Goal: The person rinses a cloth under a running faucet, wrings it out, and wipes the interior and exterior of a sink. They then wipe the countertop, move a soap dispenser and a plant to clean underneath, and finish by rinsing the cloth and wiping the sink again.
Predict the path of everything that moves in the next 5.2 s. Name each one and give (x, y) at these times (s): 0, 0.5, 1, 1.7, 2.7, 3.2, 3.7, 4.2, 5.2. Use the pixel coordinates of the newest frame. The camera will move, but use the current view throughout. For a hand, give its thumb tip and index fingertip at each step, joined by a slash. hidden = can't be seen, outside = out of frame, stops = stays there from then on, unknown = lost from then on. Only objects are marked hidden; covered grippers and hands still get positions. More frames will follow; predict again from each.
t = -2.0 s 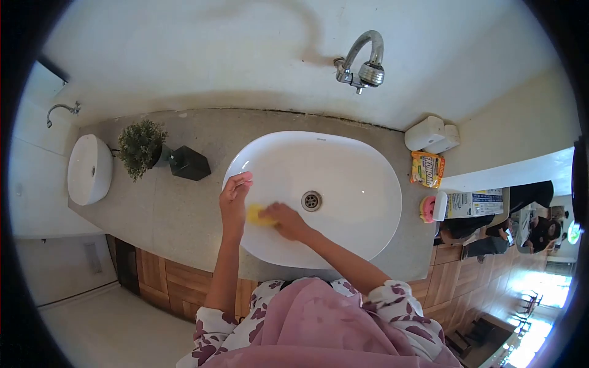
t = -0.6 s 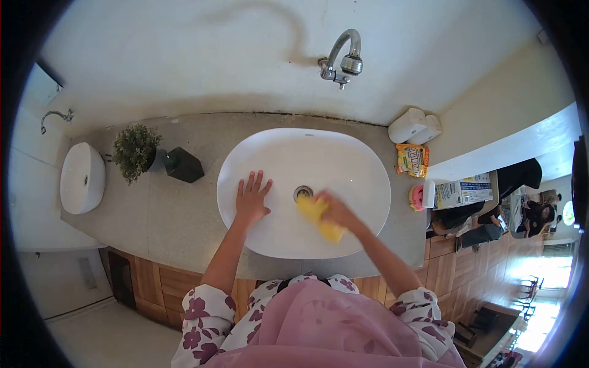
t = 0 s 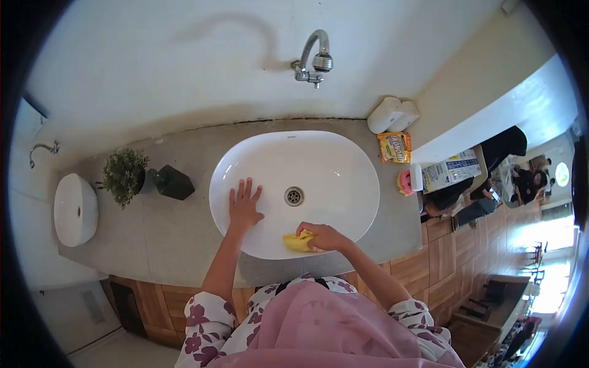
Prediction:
yellow cloth: (298, 242) (401, 183) (382, 139) (400, 182) (391, 172) (395, 157) (391, 153) (397, 148) (397, 151)
orange soap packet: (395, 147) (395, 147) (395, 147) (395, 147) (396, 146) (386, 142) (382, 138) (402, 145) (384, 147)
white folded tissue: hidden hidden hidden hidden hidden (405, 139) (400, 140) (433, 154) (393, 173)
right hand: (314, 248)/(300, 236) (407, 189)/(407, 171) (380, 151)/(389, 136) (401, 184)/(409, 174) (411, 156)/(413, 156) (408, 151)/(407, 149) (396, 150)/(404, 137) (440, 161)/(427, 150) (400, 177)/(396, 160)

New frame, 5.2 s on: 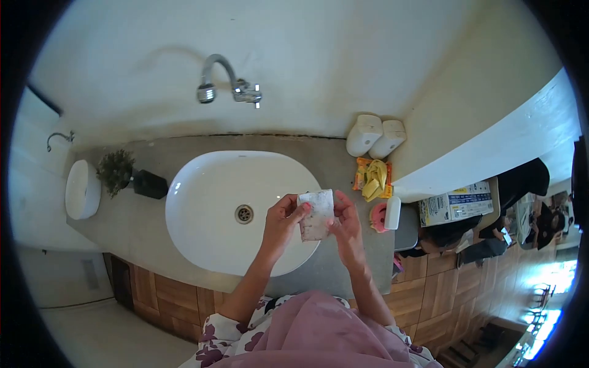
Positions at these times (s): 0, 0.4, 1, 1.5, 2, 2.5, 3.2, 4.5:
white folded tissue: (316, 214) (265, 216) (219, 166) (179, 210) (292, 232) (211, 153) (292, 239) (223, 267)
left hand: (308, 205)/(308, 200) (216, 213)/(212, 204) (173, 212)/(166, 201) (167, 211)/(169, 202) (166, 210)/(168, 202) (166, 210)/(168, 202) (166, 210)/(168, 203) (169, 211)/(160, 202)
right hand: (324, 220)/(336, 196) (263, 212)/(264, 202) (221, 170)/(223, 156) (189, 213)/(180, 205) (302, 233)/(293, 231) (209, 171)/(204, 168) (302, 242)/(293, 236) (235, 271)/(221, 263)

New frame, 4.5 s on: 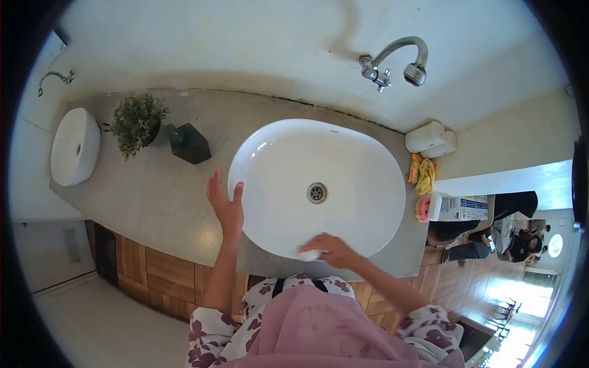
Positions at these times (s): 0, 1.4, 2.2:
white folded tissue: (310, 255) (332, 204) (330, 159)
right hand: (316, 257)/(302, 250) (340, 203)/(335, 200) (336, 163)/(335, 160)

